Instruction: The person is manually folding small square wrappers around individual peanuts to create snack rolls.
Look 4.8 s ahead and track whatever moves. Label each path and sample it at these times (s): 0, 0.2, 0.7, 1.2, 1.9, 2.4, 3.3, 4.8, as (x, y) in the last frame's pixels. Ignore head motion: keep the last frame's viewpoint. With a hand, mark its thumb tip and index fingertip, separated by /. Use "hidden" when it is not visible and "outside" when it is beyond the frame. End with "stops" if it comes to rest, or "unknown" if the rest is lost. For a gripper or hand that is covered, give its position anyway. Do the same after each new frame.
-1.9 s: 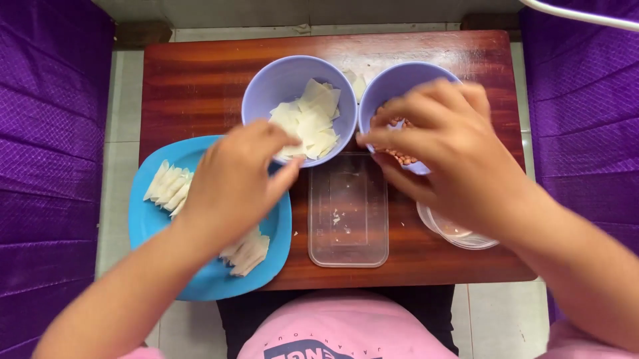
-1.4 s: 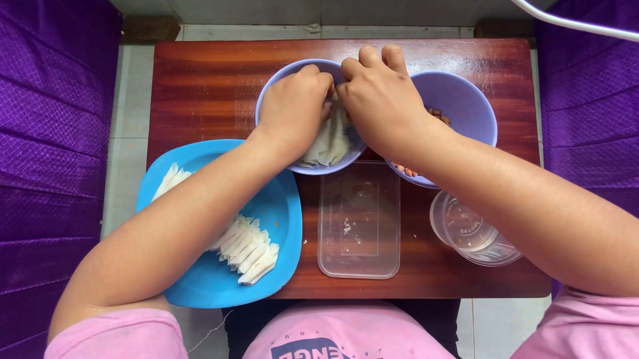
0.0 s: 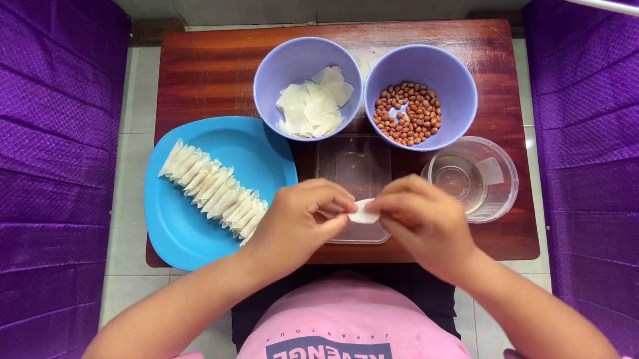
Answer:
left hand: (346, 215)/(355, 213) (348, 219)/(353, 221) (341, 220)/(348, 209) (347, 224)/(351, 203) (351, 226)/(355, 210) (366, 192)/(370, 179) (393, 96)/(394, 102) (394, 103)/(395, 114)
right hand: (376, 214)/(367, 209) (377, 217)/(368, 215) (373, 224)/(365, 216) (369, 222)/(362, 217) (364, 212)/(362, 199) (404, 204)/(397, 183) (431, 110)/(427, 115) (418, 106)/(425, 108)

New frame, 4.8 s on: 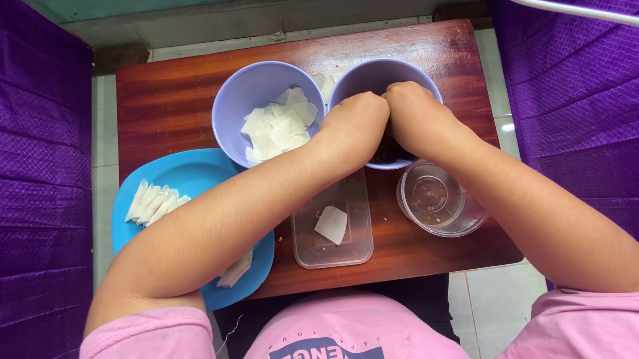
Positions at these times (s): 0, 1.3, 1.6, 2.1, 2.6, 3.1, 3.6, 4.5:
left hand: (366, 116)/(367, 126) (331, 250)/(326, 218) (329, 248)/(331, 226) (328, 247)/(328, 227) (330, 245)/(333, 217) (328, 243)/(334, 220) (329, 245)/(332, 221) (329, 249)/(332, 249)
right hand: (390, 116)/(397, 118) (340, 243)/(338, 235) (340, 239)/(338, 233) (341, 242)/(331, 234) (338, 242)/(331, 229) (342, 238)/(336, 230) (341, 241)/(333, 230) (342, 239)/(336, 236)

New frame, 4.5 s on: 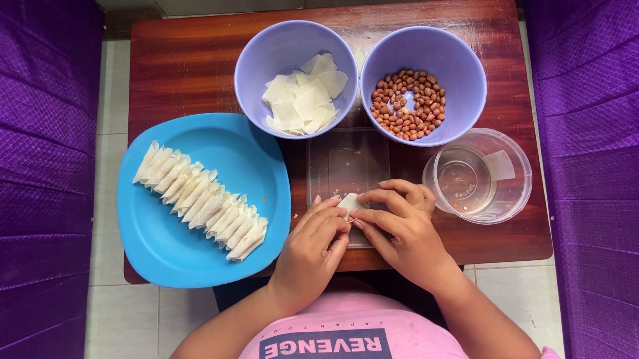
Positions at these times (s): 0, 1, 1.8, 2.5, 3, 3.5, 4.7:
left hand: (344, 230)/(348, 230) (348, 224)/(349, 210) (348, 225)/(350, 210) (346, 222)/(348, 212) (344, 223)/(353, 203) (346, 222)/(355, 203) (347, 223)/(347, 211)

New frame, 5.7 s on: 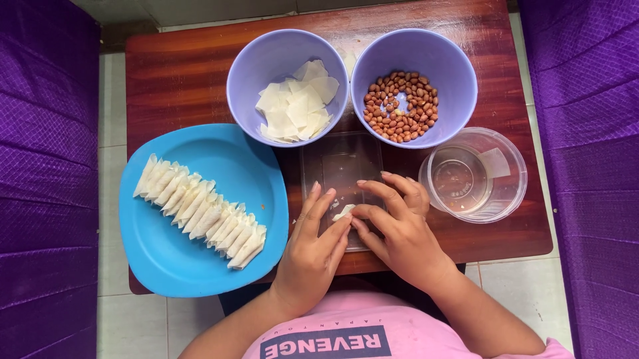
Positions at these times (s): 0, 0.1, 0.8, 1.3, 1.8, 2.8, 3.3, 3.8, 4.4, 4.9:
right hand: (355, 219)/(356, 215) (355, 220)/(356, 216) (439, 226)/(433, 212) (444, 212)/(457, 205) (381, 232)/(363, 214) (383, 226)/(354, 215) (378, 229)/(348, 215) (360, 229)/(354, 215) (355, 222)/(357, 214) (358, 215)/(356, 208)

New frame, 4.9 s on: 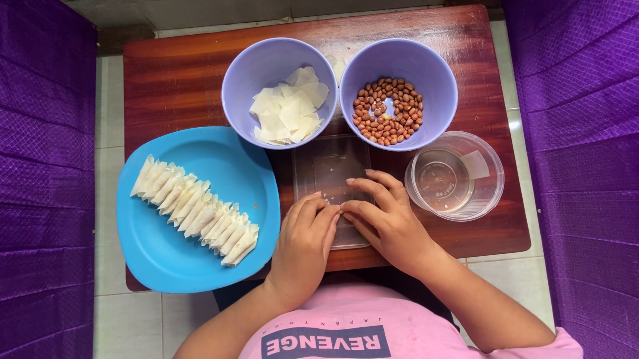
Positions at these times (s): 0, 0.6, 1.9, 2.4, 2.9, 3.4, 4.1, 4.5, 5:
small white square wrapper: (340, 210) (339, 207) (339, 208) (333, 218) (334, 219) (337, 216) (343, 216) (339, 215) (330, 242)
left hand: (335, 216)/(337, 209) (339, 211)/(337, 206) (340, 213)/(338, 204) (340, 217)/(337, 215) (342, 222)/(342, 220) (341, 222)/(348, 216) (343, 220)/(346, 216) (346, 222)/(340, 194) (320, 247)/(321, 228)
right hand: (348, 213)/(346, 206) (346, 209)/(342, 202) (348, 208)/(347, 202) (346, 218)/(341, 205) (349, 221)/(344, 217) (350, 218)/(347, 211) (351, 217)/(348, 206) (350, 216)/(349, 214) (337, 243)/(330, 232)

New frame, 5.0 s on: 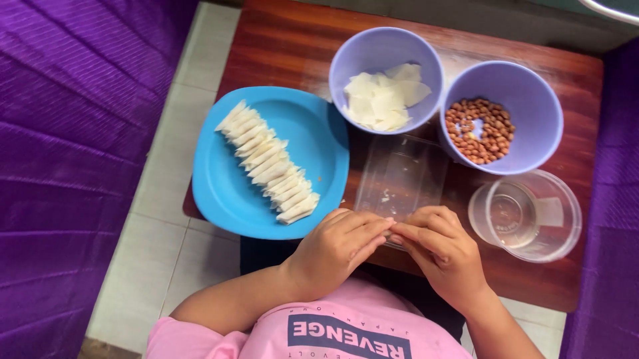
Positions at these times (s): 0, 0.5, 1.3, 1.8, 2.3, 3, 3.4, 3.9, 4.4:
small white square wrapper: (391, 235) (316, 225) (258, 149) (257, 152) (257, 150) hidden hidden hidden hidden
left hand: (381, 237)/(389, 219) (319, 233)/(315, 221) (251, 154)/(251, 151) (252, 157)/(251, 154) (255, 158)/(252, 155) (348, 109)/(351, 90) (348, 107)/(354, 103) (370, 90)/(366, 83) (366, 100)/(369, 108)
right hand: (395, 239)/(393, 226) (326, 229)/(321, 218) (265, 148)/(261, 146) (264, 150)/(262, 148) (267, 149)/(262, 147) (431, 108)/(409, 91) (392, 118)/(391, 97) (409, 78)/(404, 75) (402, 121)/(402, 118)

